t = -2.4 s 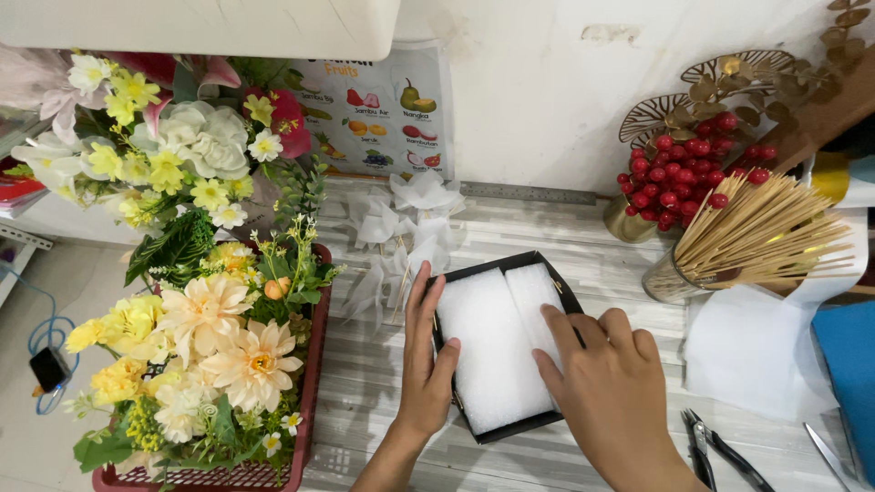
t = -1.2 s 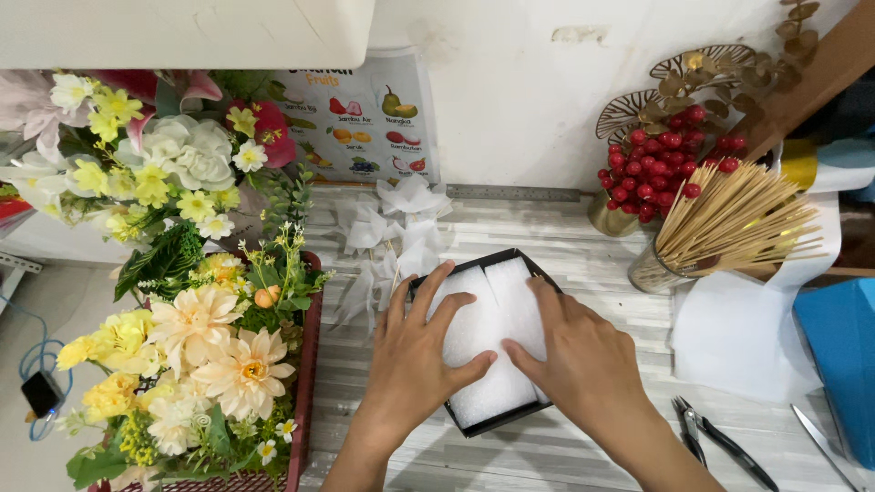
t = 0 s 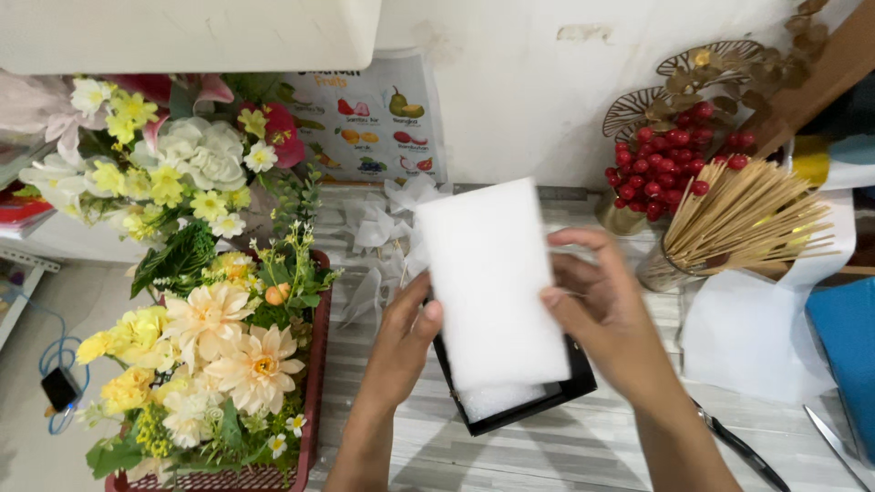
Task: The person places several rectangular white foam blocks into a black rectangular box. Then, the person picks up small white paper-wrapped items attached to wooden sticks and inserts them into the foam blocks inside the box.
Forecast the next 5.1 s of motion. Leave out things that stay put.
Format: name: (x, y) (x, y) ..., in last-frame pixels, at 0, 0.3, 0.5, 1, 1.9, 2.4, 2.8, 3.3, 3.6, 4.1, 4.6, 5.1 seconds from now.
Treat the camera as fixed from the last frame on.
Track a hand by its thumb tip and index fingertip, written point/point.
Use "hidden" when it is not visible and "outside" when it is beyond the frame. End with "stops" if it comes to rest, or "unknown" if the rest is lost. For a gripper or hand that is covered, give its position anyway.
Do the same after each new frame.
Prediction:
black rectangular box: (517, 369) (517, 369) (517, 369) (517, 369) (517, 369) (517, 369) (517, 369) (517, 369) (482, 353) stops
thick white foam block: (492, 284) (418, 278) (399, 270) (399, 273) (432, 298) (436, 306) (452, 311) (487, 309) (537, 320) (474, 341) (470, 346) (473, 349)
thinner white foam block: (500, 399) (500, 399) (489, 343) (495, 330) (540, 311) (568, 268) (549, 278) stops
left hand: (438, 304)/(448, 264) (369, 291)/(407, 278) (349, 292)/(389, 268) (351, 294)/(389, 267) (387, 303)/(410, 284) (388, 306)/(409, 283) (402, 305)/(414, 282) (418, 312)/(453, 289) (413, 306)/(436, 288) (401, 313)/(407, 267) (414, 318)/(405, 270) (452, 331)/(405, 267)
right hand: (543, 294)/(553, 248) (520, 305)/(516, 266) (498, 346)/(510, 307) (499, 358)/(513, 288) (561, 342)/(571, 272) (600, 278)/(603, 233) (598, 257)/(590, 235) (528, 318)/(535, 243) (574, 312)/(562, 257) (501, 335)/(500, 297) (499, 352)/(503, 294) (511, 334)/(511, 302)

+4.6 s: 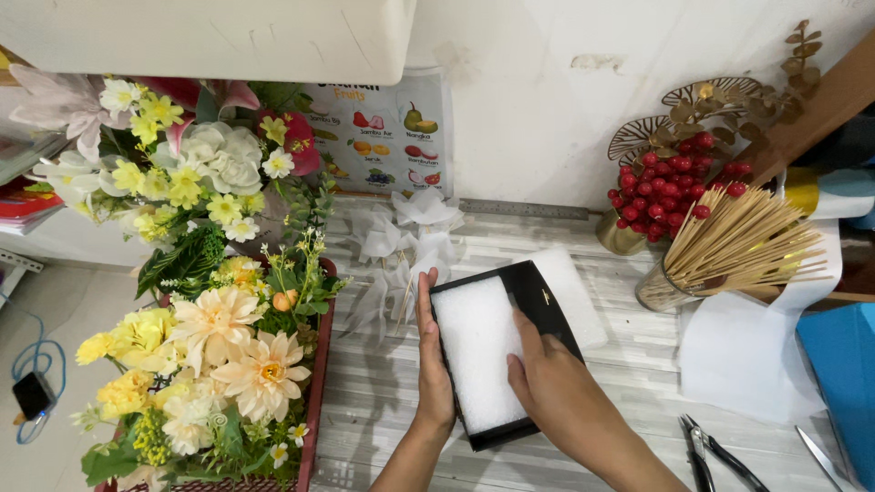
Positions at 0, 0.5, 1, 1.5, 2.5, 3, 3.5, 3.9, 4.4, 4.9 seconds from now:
thick white foam block: (483, 354) (492, 359) (505, 351) (504, 348) (486, 350) (485, 352) (495, 349) (501, 353) (504, 350) (502, 345)
thinner white foam block: (570, 298) (570, 298) (570, 290) (566, 288) (571, 323) (546, 315) (550, 315) (554, 318) (551, 320) (548, 323)
left hand: (430, 323)/(420, 276) (464, 339)/(420, 274) (465, 335)/(426, 268) (464, 333)/(425, 267) (460, 338)/(424, 268) (462, 339)/(419, 266) (463, 340)/(421, 265) (465, 338)/(423, 267) stops
right hand: (509, 361)/(513, 304) (523, 343)/(522, 311) (562, 317)/(595, 304) (557, 317)/(587, 312) (580, 352)/(591, 271) (535, 367)/(529, 296) (539, 367)/(525, 307) (542, 363)/(525, 302) (563, 372)/(541, 324) (564, 362)/(532, 329)

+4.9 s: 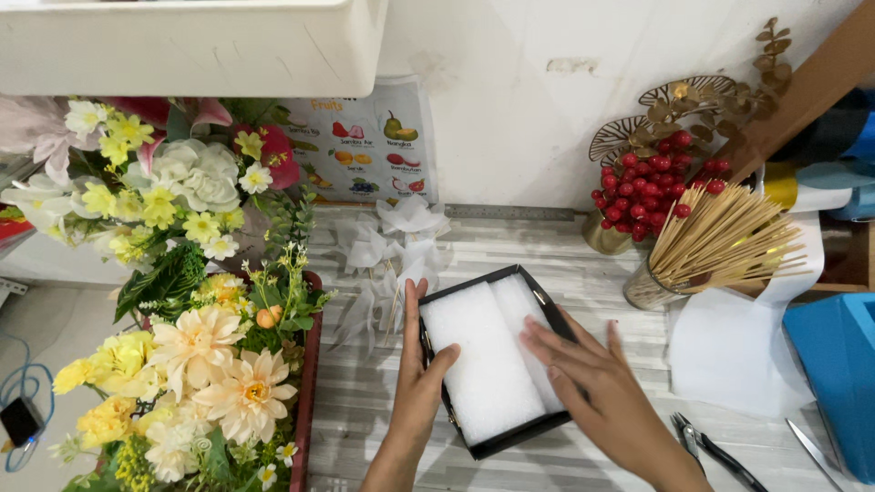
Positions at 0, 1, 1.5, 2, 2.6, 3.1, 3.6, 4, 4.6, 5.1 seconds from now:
black rectangular box: (496, 362) (502, 362) (509, 361) (511, 355) (519, 338) (518, 337) (518, 338) (516, 341) (517, 344) (523, 341)
thick white foam block: (481, 365) (496, 366) (496, 366) (496, 366) (496, 366) (508, 363) stops
thinner white foam block: (530, 338) (544, 280) stops
left hand: (456, 347)/(408, 283) (414, 349)/(402, 300) (379, 347)/(388, 295) (394, 333)/(433, 314) (412, 323)/(425, 284) (465, 326)/(450, 267) (461, 326)/(454, 270) (425, 323)/(433, 279) (407, 376)/(430, 290) (476, 413)/(440, 300)
right hand: (553, 371)/(519, 338) (566, 299)/(521, 267) (636, 320)/(586, 297) (617, 370)/(601, 325) (609, 297)/(580, 269) (554, 325)/(573, 267) (556, 320)/(565, 270) (612, 318)/(580, 277) (620, 399)/(595, 300) (566, 418)/(578, 329)

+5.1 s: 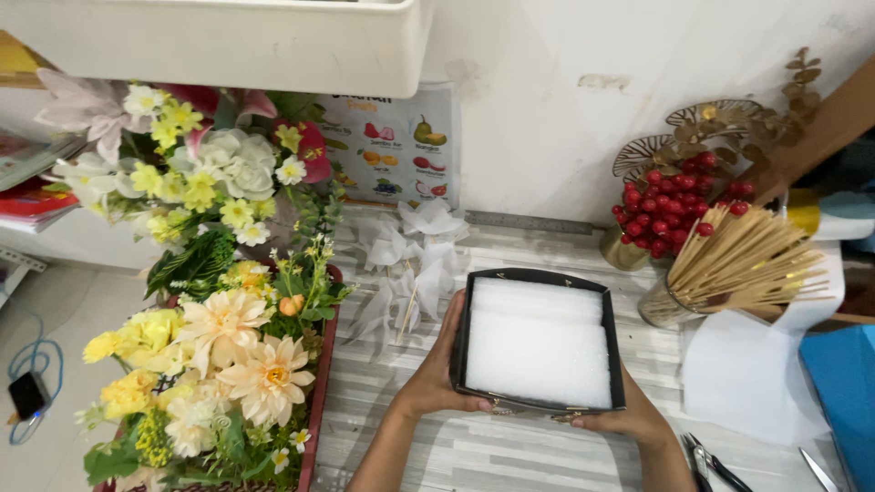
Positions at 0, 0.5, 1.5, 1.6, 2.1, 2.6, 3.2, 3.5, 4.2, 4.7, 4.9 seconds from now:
black rectangular box: (537, 343) (565, 332) (564, 323) stops
white paper flower on wooden stick: (436, 271) (436, 271) (436, 271) (436, 271) (436, 271) (433, 270) (419, 269) (407, 273) (402, 316) (430, 328) (439, 325)
left hand: (490, 407)/(459, 296) (512, 392)/(488, 297) (367, 321)/(384, 324) (367, 322)/(382, 324) (365, 313)/(381, 327) (374, 312)/(391, 321) (381, 318)/(394, 293) (382, 312)/(396, 300) (425, 325)/(424, 318) (445, 348)/(446, 346) (453, 347)/(457, 345)
right hand: (575, 424)/(590, 338) (600, 410)/(613, 358) (493, 436)/(478, 422) (435, 397)/(417, 381) (406, 314)/(399, 296) (408, 311)/(403, 305) (415, 310)/(417, 295) (412, 314)/(411, 304) (432, 360)/(427, 339) (454, 359)/(448, 355) (459, 357)/(454, 359)

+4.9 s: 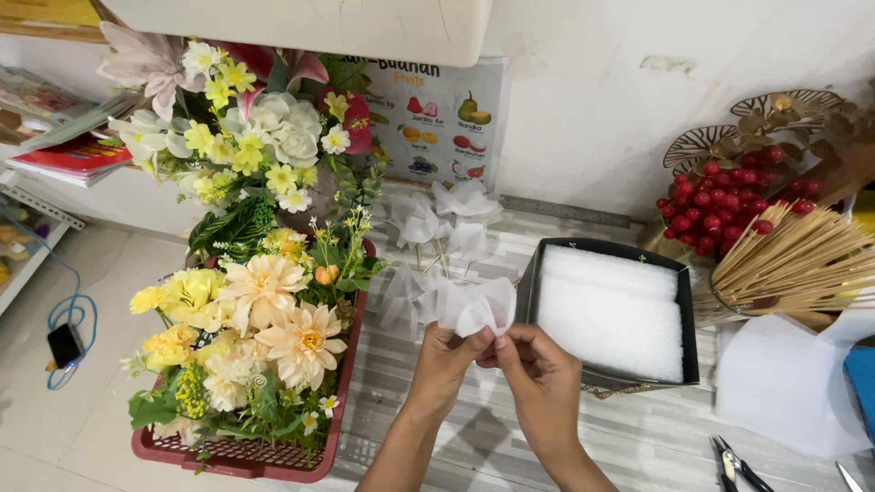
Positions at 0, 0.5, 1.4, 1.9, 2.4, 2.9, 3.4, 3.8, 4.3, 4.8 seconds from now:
white paper flower on wooden stick: (476, 307) (490, 320) (476, 281) (488, 293) (599, 223) (574, 217) (569, 228) (559, 241) (532, 245) (528, 251)
left hand: (491, 329)/(494, 328) (507, 317)/(499, 319) (463, 275)/(471, 273) (452, 274)/(489, 262) (516, 292)/(520, 265) (539, 318)/(529, 271) (534, 315)/(531, 272) (532, 313)/(531, 272) (533, 313)/(526, 270) (531, 320)/(525, 279)
right hand: (499, 340)/(493, 341) (509, 342)/(502, 345) (530, 364)/(510, 341) (544, 366)/(530, 360) (578, 272)/(580, 258) (574, 253)/(568, 239) (574, 256)/(560, 239) (575, 265)/(568, 248) (559, 259)/(563, 251) (561, 257)/(565, 252)

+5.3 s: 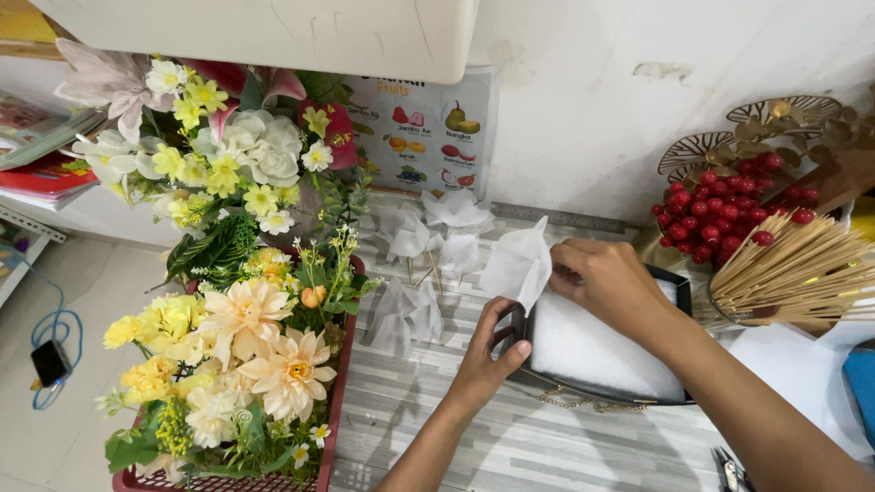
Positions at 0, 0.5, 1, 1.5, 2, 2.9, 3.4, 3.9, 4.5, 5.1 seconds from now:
white paper flower on wooden stick: (421, 310) (421, 310) (421, 310) (421, 310) (421, 310) (421, 310) (421, 310) (422, 313) (423, 302) (405, 326)
left hand: (526, 344)/(519, 304) (525, 345)/(515, 306) (383, 335)/(398, 315) (368, 357)/(389, 335) (380, 353)/(398, 332) (370, 360)/(388, 337) (355, 361)/(369, 342) (356, 358)/(366, 340) (380, 341)/(382, 323) (408, 339)/(399, 320)
right hand: (551, 275)/(559, 270) (553, 273)/(554, 266) (554, 277)/(554, 267) (549, 277)/(554, 269) (557, 274)/(554, 264) (593, 271)/(578, 257) (459, 327)/(442, 312) (440, 298)/(440, 298) (453, 296)/(461, 296) (446, 310)/(437, 315)

